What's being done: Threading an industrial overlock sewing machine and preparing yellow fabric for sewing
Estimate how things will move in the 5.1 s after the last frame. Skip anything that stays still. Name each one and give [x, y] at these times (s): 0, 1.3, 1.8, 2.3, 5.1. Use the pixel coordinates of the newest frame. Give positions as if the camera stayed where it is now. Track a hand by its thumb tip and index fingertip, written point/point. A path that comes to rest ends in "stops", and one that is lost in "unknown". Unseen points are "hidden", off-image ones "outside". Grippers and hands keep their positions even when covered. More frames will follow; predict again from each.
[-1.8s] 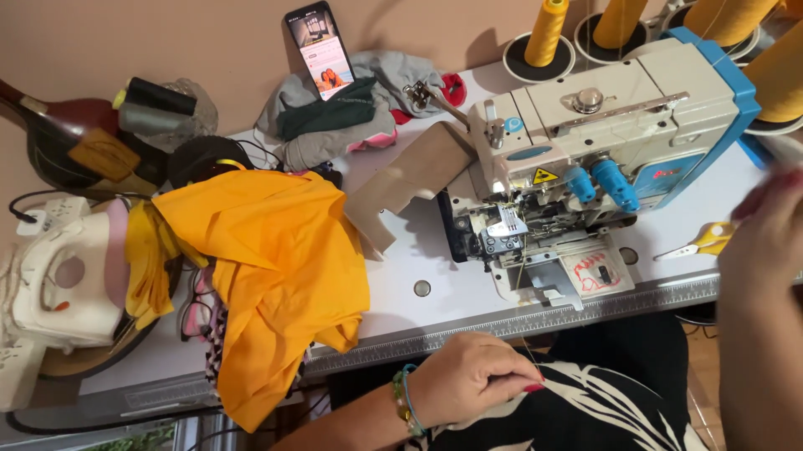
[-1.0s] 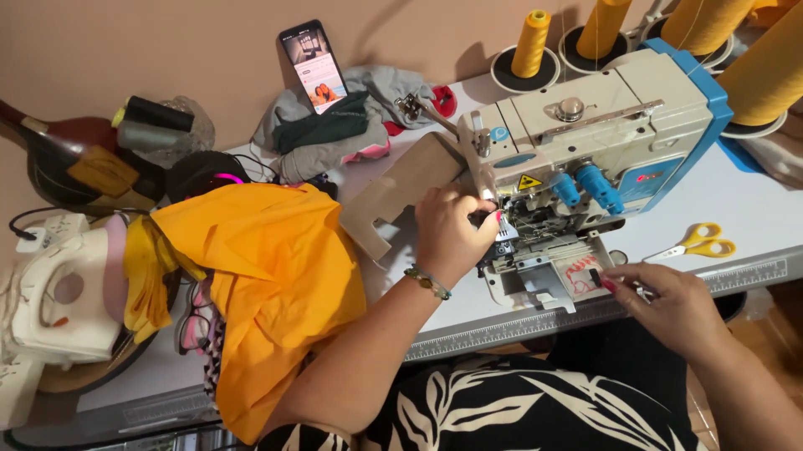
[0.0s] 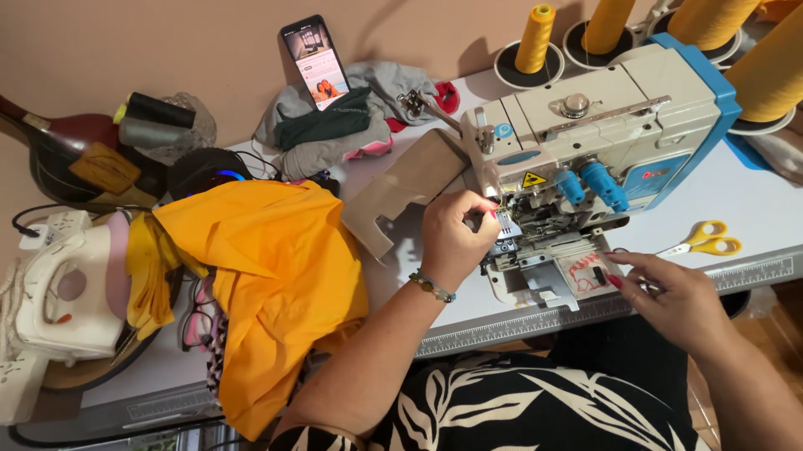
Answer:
metal tweezers: [641, 279] [647, 270] [647, 271] [650, 265] hidden
yellow thread strands: [502, 205] [499, 207] [494, 207] [500, 209] [483, 213]
left hand: [487, 215]/[493, 214] [485, 211]/[486, 216] [468, 210]/[468, 213] [323, 232]/[300, 217] [463, 224]/[474, 210]
right hand: [623, 285]/[612, 258] [631, 275]/[621, 253] [631, 274]/[622, 252] [634, 268]/[630, 248] unknown

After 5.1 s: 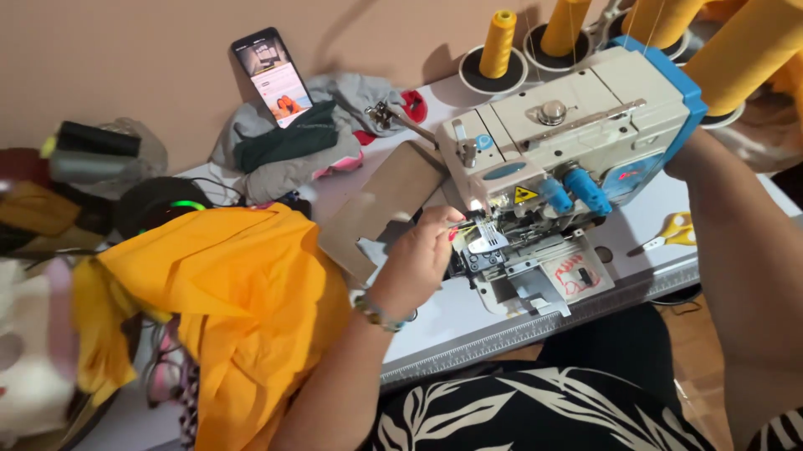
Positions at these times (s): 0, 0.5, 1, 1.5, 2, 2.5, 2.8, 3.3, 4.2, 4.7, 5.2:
yellow thread strands: [467, 227] [435, 252] [437, 258] [436, 263] [432, 269] [472, 246] [490, 231] [477, 225] [459, 231] [448, 233] [458, 226]
left hand: [450, 242]/[459, 226] [402, 279]/[409, 282] [399, 286]/[406, 299] [387, 295]/[393, 312] [365, 309]/[373, 324] [445, 283]/[431, 267] [486, 244]/[472, 257] [464, 213]/[460, 235] [418, 220]/[427, 249] [421, 179]/[424, 201] [416, 150]/[418, 182]

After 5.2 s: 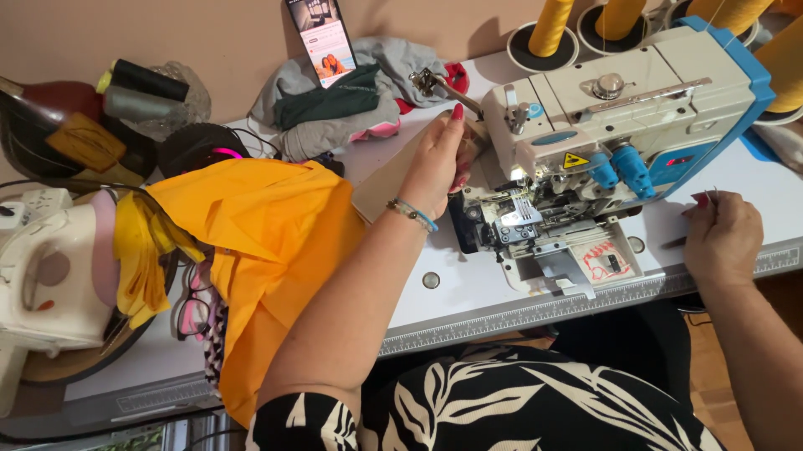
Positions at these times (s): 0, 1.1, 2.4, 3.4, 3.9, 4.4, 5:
metal tweezers: [715, 204] [717, 202] hidden [543, 205] [540, 201] [533, 196] [528, 198]
yellow thread strands: [489, 189] [495, 183] [474, 199] [485, 197] stops
left hand: [457, 108]/[454, 142] [457, 90]/[472, 114] [480, 199]/[478, 186] [479, 207]/[464, 220] [478, 204]/[462, 219] [474, 203]/[462, 218] [478, 202]/[464, 212]
right hand: [708, 204]/[704, 204] [710, 204]/[703, 204] [680, 246]/[691, 228] [546, 219]/[561, 214] [540, 209]/[561, 211] [539, 208]/[556, 212] [536, 210]/[554, 229]

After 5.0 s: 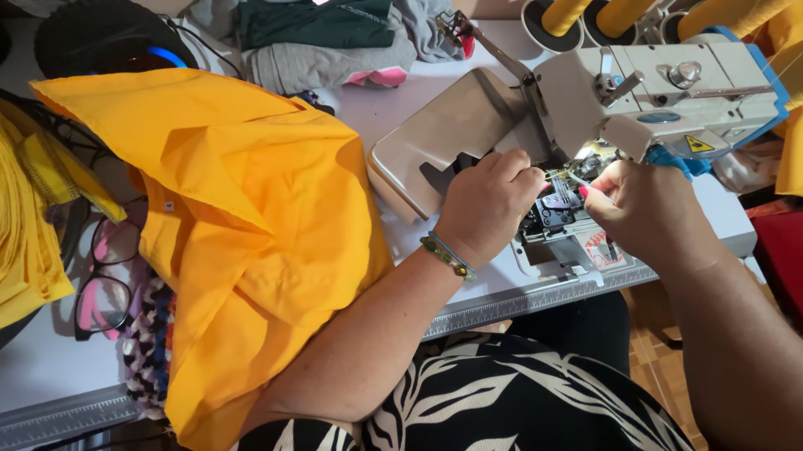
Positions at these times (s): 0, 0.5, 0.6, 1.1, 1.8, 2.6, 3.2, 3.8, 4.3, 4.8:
metal tweezers: [581, 182] [583, 187] [583, 190] [578, 194] [580, 202] [575, 195] [579, 196] [591, 225] [597, 223] [597, 218]
left hand: [544, 179]/[524, 190] [546, 181]/[530, 183] [545, 180]/[532, 179] [562, 186]/[562, 188] [559, 184]/[554, 175] [550, 186]/[546, 182] [550, 190]/[548, 185] [566, 194]/[553, 180] [567, 181]/[561, 187] [562, 180]/[558, 186]
right hand: [589, 195]/[605, 218] [593, 204]/[599, 216] [591, 204]/[596, 215] [591, 211]/[598, 215] [588, 218]/[595, 214] [570, 204]/[580, 201] [573, 204]/[573, 205] [584, 230]/[581, 224] [601, 237]/[597, 229] [599, 232]/[596, 226]

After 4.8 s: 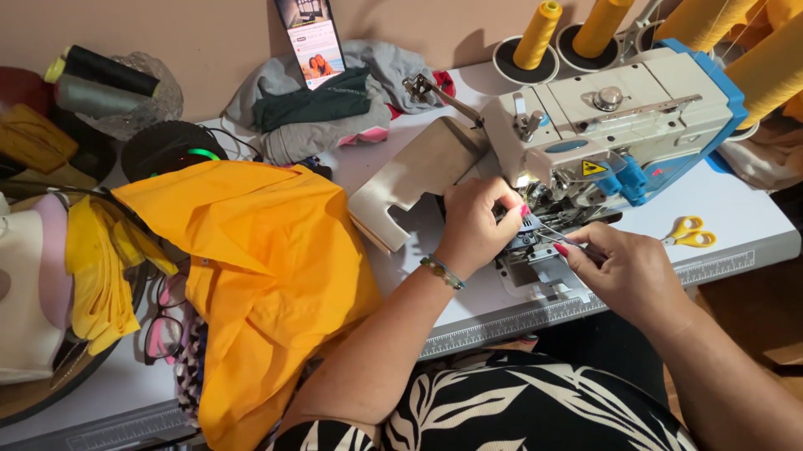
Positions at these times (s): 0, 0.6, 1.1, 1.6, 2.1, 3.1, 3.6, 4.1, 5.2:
metal tweezers: [563, 238] [567, 238] [563, 241] [636, 223] [696, 208] [677, 209] [672, 207] stops
yellow thread strands: [526, 202] [506, 213] [487, 230] [485, 233] [521, 208] [486, 187] [490, 174] [486, 174] [481, 172]
left hand: [516, 208]/[510, 214] [493, 233]/[498, 238] [454, 271]/[462, 272] [421, 348]/[418, 323] [511, 218]/[488, 240] [445, 172]/[434, 180] [457, 146]/[442, 147] [453, 142]/[429, 147] [453, 131]/[430, 141]
right hand: [564, 252]/[566, 245] [568, 253]/[568, 245] [568, 257]/[566, 247] [633, 254]/[627, 244] [692, 213]/[693, 215] [675, 216]/[678, 224] [671, 219]/[672, 226] stops

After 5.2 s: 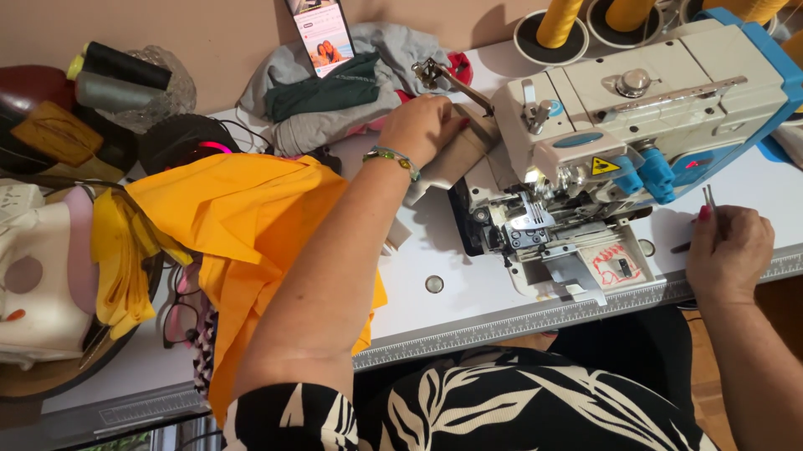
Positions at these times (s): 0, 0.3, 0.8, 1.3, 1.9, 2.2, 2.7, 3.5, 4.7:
yellow-handled scissors: [683, 247] [683, 247] [683, 247] [683, 247] [683, 247] [683, 247] [750, 267] [769, 316] [544, 242]
metal tweezers: [710, 200] [709, 200] [710, 201] [710, 200] [709, 196] [727, 187] [732, 183] stops
yellow thread strands: [496, 163] [495, 163] [493, 164] [491, 163] [491, 157] [497, 159] [510, 190] [512, 188] [504, 186]
sewing machine's hinged metal cloth plate: [447, 160] [447, 160] [447, 160] [447, 160] [458, 191] [469, 212] stops
left hand: [466, 118]/[442, 130] [464, 116]/[443, 128] [461, 110]/[437, 127] [448, 106]/[429, 121] [419, 98]/[423, 106] [452, 120]/[450, 127] [483, 191]/[471, 186] [480, 180]/[463, 181] [473, 182]/[464, 181]
right hand: [707, 211]/[715, 223] [707, 212]/[715, 221] [707, 211]/[716, 223] [707, 211]/[718, 221] [704, 206]/[711, 212] [730, 194]/[728, 180] [755, 254]/[730, 233] [698, 296]/[699, 275] [523, 210]/[501, 236]

